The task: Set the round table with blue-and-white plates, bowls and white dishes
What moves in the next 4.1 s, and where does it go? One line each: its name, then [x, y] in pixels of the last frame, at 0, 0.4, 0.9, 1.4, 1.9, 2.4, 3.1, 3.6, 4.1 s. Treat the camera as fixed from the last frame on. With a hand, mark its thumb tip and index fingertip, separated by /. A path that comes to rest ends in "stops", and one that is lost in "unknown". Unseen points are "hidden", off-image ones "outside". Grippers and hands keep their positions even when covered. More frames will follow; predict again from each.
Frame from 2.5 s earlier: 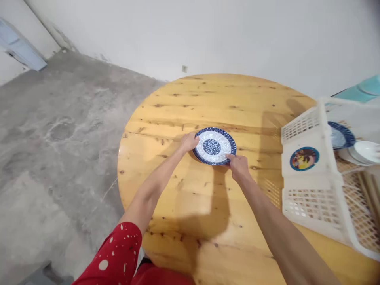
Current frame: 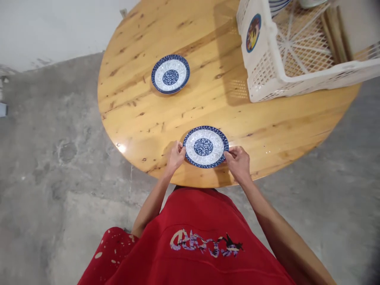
blue-and-white patterned plate: [205, 146] [197, 139] stops
left hand: [183, 148]/[182, 150] [176, 141]/[176, 143] [177, 140]/[177, 144] [181, 142]/[180, 148] [181, 145]/[180, 150] [180, 145]/[181, 151] [181, 149]/[182, 154] [171, 162]/[173, 163] [137, 176]/[140, 173]
right hand: [223, 153]/[227, 151] [214, 143]/[218, 142] [227, 148]/[229, 148] [223, 147]/[223, 150] [217, 147]/[217, 149] [218, 147]/[218, 151] [229, 158]/[227, 160] [238, 166]/[235, 167] [194, 184]/[195, 185]

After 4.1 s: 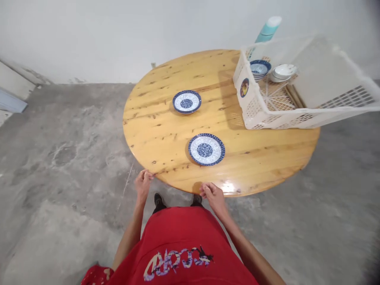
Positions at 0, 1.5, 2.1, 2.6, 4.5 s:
blue-and-white patterned plate: [187, 101] [187, 101] [187, 101] [187, 101] [169, 101]
left hand: [147, 173]/[149, 171] [138, 130]/[141, 132] [148, 121]/[150, 124] unknown
right hand: [202, 183]/[201, 187] [195, 153]/[189, 155] [196, 155]/[194, 155] [196, 157]/[193, 155] unknown

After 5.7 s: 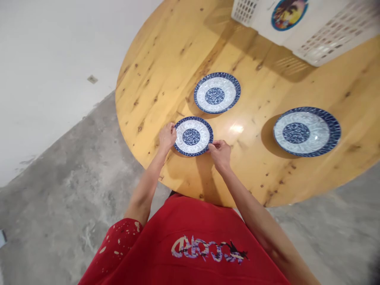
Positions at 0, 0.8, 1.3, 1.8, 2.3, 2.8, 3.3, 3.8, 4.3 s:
left hand: [173, 129]/[176, 129] [175, 114]/[175, 117] [195, 99]/[194, 102] unknown
right hand: [209, 145]/[211, 144] [225, 125]/[225, 126] [232, 106]/[232, 110] [233, 106]/[232, 114] [211, 144]/[210, 144] [211, 144]/[210, 145] [217, 186]/[214, 183] [208, 208]/[207, 203] [193, 216]/[193, 209]

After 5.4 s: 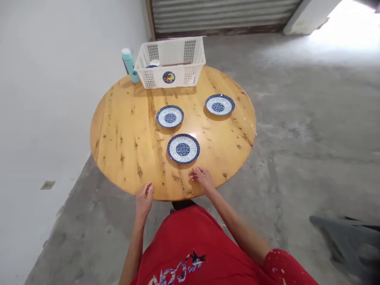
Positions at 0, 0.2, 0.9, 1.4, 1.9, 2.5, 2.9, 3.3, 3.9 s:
blue-and-white patterned plate: [170, 116] [170, 116] [170, 116] [170, 116] [170, 116] [172, 118] [173, 119] [168, 107] [134, 140]
left hand: [152, 186]/[153, 184] [153, 178]/[154, 178] [158, 159]/[160, 160] [155, 144]/[158, 145] [156, 127]/[159, 128] [159, 117]/[160, 117] [160, 117]/[161, 116] unknown
right hand: [192, 167]/[193, 171] [189, 159]/[190, 164] [189, 158]/[190, 161] [190, 159]/[190, 162] [189, 159]/[192, 164] [189, 126]/[190, 127] [184, 122]/[184, 121] [177, 113]/[178, 111] [144, 148]/[146, 148]

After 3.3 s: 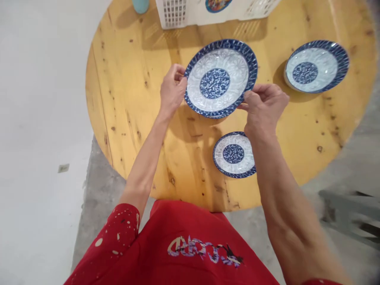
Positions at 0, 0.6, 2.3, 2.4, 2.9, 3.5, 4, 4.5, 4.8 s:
blue-and-white patterned plate: [220, 79] [159, 141] [157, 144] [156, 144] [155, 140] [155, 143] [152, 143] stops
right hand: [244, 97]/[247, 94] [175, 151]/[176, 151] [167, 158]/[168, 156] [166, 157]/[167, 156] [155, 155]/[158, 157] [152, 158]/[156, 161] [162, 162]/[163, 167] [168, 170]/[167, 171] [175, 176]/[174, 176]

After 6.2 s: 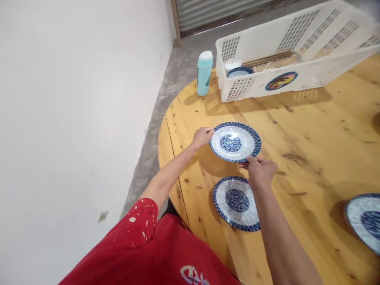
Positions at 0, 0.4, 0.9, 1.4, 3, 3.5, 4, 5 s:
blue-and-white patterned plate: [234, 142] [201, 133] [202, 127] [200, 124] [198, 123] stops
left hand: [212, 132]/[210, 138] [189, 125]/[187, 129] [191, 119]/[188, 122] [190, 116]/[185, 118] [192, 113]/[188, 116] [187, 116]/[184, 121] [186, 119]/[181, 122] [172, 128]/[173, 131]
right hand: [246, 157]/[246, 159] [208, 146]/[207, 148] [208, 140]/[205, 141] [203, 139]/[199, 140] [198, 137]/[195, 138] [197, 148]/[193, 149] [198, 138]/[193, 140] [190, 176]/[186, 179]

